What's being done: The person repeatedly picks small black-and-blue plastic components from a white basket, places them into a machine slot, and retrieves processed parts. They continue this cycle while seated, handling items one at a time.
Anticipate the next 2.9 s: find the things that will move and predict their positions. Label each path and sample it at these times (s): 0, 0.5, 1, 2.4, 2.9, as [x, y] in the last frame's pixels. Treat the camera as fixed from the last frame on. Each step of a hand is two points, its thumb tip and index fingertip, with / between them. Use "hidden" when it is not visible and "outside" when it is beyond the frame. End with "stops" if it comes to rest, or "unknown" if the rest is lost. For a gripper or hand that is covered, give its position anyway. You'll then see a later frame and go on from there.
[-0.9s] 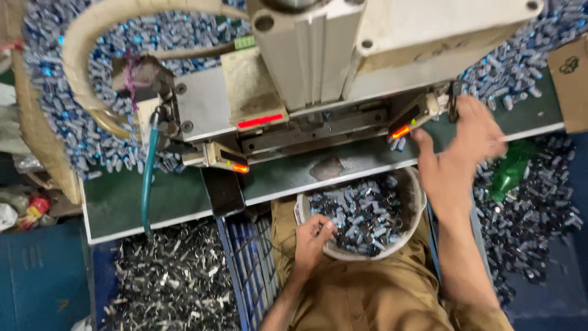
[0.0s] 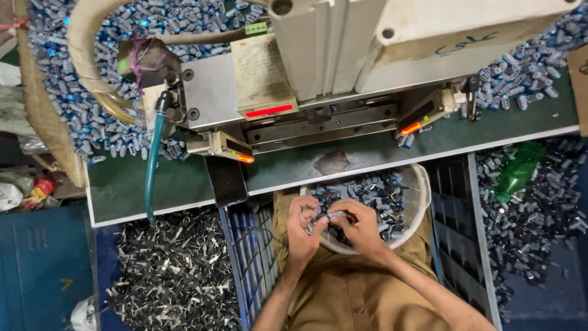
small black-and-blue plastic component: [331, 215] [331, 213] [341, 133] hidden hidden
left hand: [324, 219]/[318, 210] [320, 224]/[320, 218] [315, 244]/[321, 236] [347, 230]/[345, 219] [336, 215]/[338, 202]
right hand: [335, 218]/[333, 211] [333, 213]/[339, 207] [344, 135]/[348, 128] [432, 135]/[455, 118] [340, 221]/[334, 200]

